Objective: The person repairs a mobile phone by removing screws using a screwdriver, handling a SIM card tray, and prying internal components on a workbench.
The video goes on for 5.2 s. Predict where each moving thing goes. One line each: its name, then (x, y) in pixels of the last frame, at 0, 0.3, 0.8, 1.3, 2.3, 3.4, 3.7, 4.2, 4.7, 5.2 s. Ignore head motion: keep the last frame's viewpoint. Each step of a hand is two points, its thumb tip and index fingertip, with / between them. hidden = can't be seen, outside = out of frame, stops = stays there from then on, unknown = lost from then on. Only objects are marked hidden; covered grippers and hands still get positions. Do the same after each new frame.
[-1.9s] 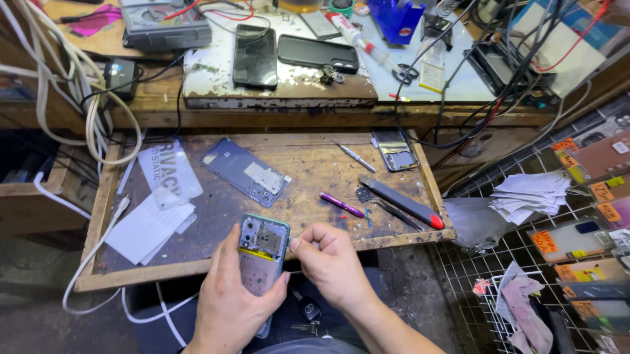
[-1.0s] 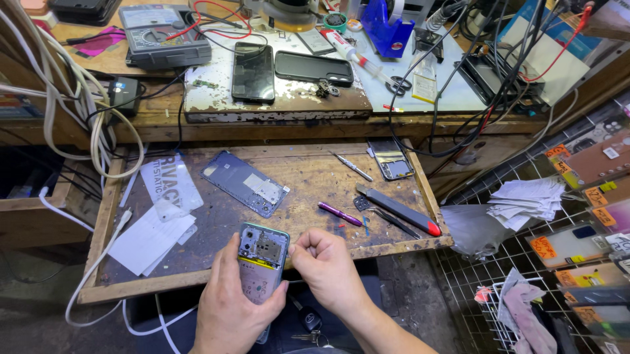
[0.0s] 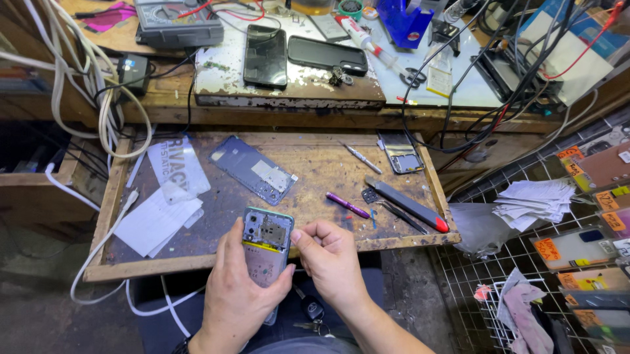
opened teal smartphone: (264, 258) (260, 254) (261, 256) (263, 256) (253, 260) (240, 275) (241, 286) (255, 275) (255, 258) (254, 251)
left hand: (290, 269)/(235, 219) (285, 266)/(233, 216) (283, 270)/(236, 215) (286, 269)/(238, 214) (273, 263)/(258, 214) (260, 250)/(273, 225) (263, 254)/(275, 232) (271, 272)/(267, 230) (259, 266)/(255, 232) (255, 255)/(247, 226)
right hand: (295, 232)/(294, 241) (300, 233)/(293, 237) (298, 233)/(298, 238) (295, 233)/(295, 239) (297, 223)/(287, 206) (281, 223)/(271, 211) (281, 234)/(270, 217) (283, 255)/(273, 229) (284, 260)/(272, 238) (285, 256)/(274, 236)

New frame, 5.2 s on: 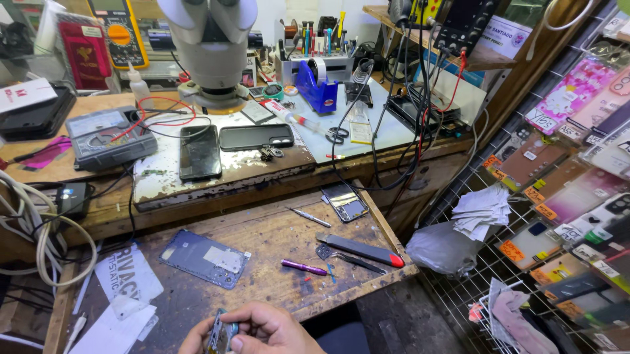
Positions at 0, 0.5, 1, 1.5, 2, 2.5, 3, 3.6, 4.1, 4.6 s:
opened teal smartphone: (219, 339) (208, 321) (220, 297) (217, 306) (222, 306) (208, 303) (203, 307) stops
small SIM card tray: hidden hidden hidden hidden hidden hidden hidden hidden (227, 283) (232, 295)
left hand: (228, 343)/(216, 312) (215, 321)/(205, 295) (221, 292)/(204, 273) (220, 300)/(197, 280) (220, 307)/(187, 285) (232, 309)/(184, 269) (230, 303)/(184, 268) (226, 300)/(181, 270) stops
right hand: (237, 338)/(226, 320) (240, 311)/(238, 311) (249, 297)/(252, 300) (243, 304)/(248, 307) (247, 297)/(247, 300) (239, 288)/(239, 292) (234, 282)/(233, 288) (233, 280)/(233, 286) (233, 280)/(232, 284) (242, 274)/(242, 274)

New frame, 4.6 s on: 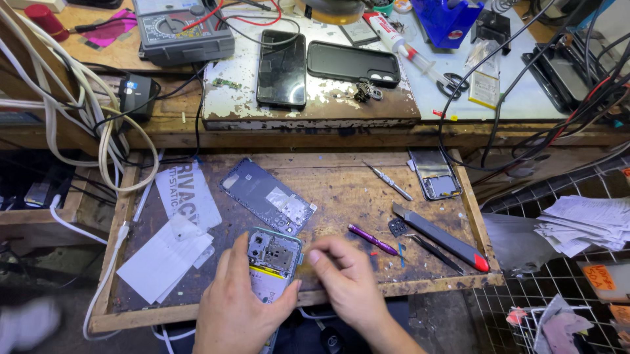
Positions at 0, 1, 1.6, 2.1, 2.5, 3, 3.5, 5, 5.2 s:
opened teal smartphone: (268, 279) (262, 304) (264, 308) (261, 312) stops
purple screwdriver: (373, 240) (347, 289) (337, 302) (335, 298) (338, 295) (337, 300) (340, 294) (334, 297) (322, 302)
small SIM card tray: (300, 278) (311, 318) hidden hidden hidden hidden hidden hidden hidden
left hand: (297, 284)/(242, 227) (290, 331)/(296, 262) (304, 335)/(298, 267) (303, 339)/(295, 273) (303, 339)/(295, 274) (305, 339)/(294, 284) (309, 339)/(292, 285) (316, 339)/(292, 296) (315, 339)/(293, 299)
right hand: (315, 254)/(313, 252) (340, 308)/(360, 283) (329, 323)/(341, 313) (327, 330)/(331, 318) (331, 332)/(336, 314) (329, 329)/(334, 314) (337, 325)/(344, 304) (328, 330)/(338, 308) (318, 335)/(318, 321)

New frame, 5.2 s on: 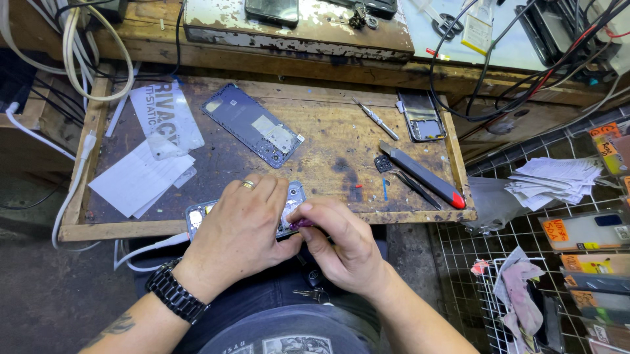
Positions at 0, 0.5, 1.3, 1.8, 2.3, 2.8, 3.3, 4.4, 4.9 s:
purple screwdriver: (303, 223) (295, 222) (294, 220) (321, 212) (335, 212) (329, 213) (329, 215) (320, 214) (323, 212)
right hand: (303, 229)/(306, 206) (295, 222)/(294, 202) (294, 225)/(291, 203) (313, 223)/(324, 189) (330, 222)/(344, 189) (325, 222)/(332, 195) (319, 221)/(330, 195) (311, 224)/(314, 205) (308, 221)/(314, 196)

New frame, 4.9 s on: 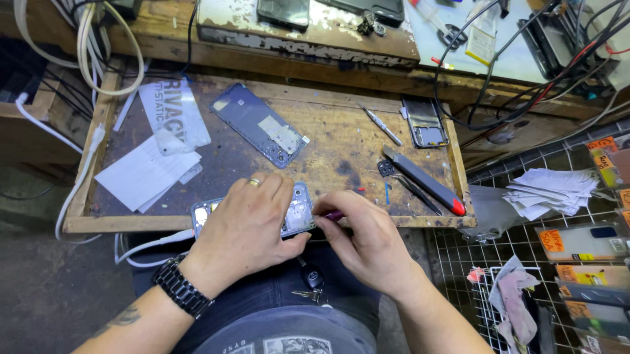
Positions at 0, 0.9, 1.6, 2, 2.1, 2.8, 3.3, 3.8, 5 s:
opened teal smartphone: (254, 215) (253, 216) (251, 216) (253, 218) (253, 215) (276, 221) (275, 231) (274, 229) (259, 231)
purple screwdriver: (333, 215) (311, 224) (302, 220) (340, 191) (378, 171) (378, 191) stops
small SIM card tray: hidden hidden hidden hidden (302, 234) hidden hidden (307, 217) (326, 188)
left hand: (304, 239)/(283, 198) (299, 241)/(283, 204) (293, 240)/(283, 205) (299, 242)/(285, 194) (296, 247)/(288, 190) (312, 230)/(268, 167) (303, 237)/(259, 172) (304, 230)/(260, 168) (297, 225)/(262, 180)
right hand: (316, 224)/(324, 200) (304, 234)/(307, 210) (285, 233)/(293, 206) (330, 197)/(346, 165) (362, 177)/(380, 145) (328, 223)/(321, 220) (313, 215)/(307, 220) (311, 208)/(306, 214) (333, 194)/(333, 198)

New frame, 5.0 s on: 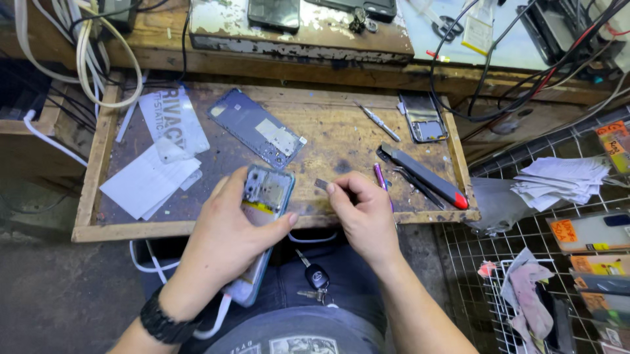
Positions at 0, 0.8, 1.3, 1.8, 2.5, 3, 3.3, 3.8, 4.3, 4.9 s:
opened teal smartphone: (256, 228) (287, 204) (304, 200) (306, 203) (301, 209) (300, 201) stops
small SIM card tray: (322, 184) (314, 172) hidden hidden hidden hidden hidden hidden hidden hidden
left hand: (293, 222)/(258, 179) (305, 206)/(314, 189) (322, 201)/(327, 190) (312, 216)/(328, 200) (309, 214)/(332, 213) (304, 210)/(326, 204) (306, 218)/(326, 206) stops
right hand: (329, 190)/(329, 194) (322, 185)/(319, 170) (328, 184)/(324, 171) (323, 193)/(326, 178) (315, 206)/(323, 189) stops

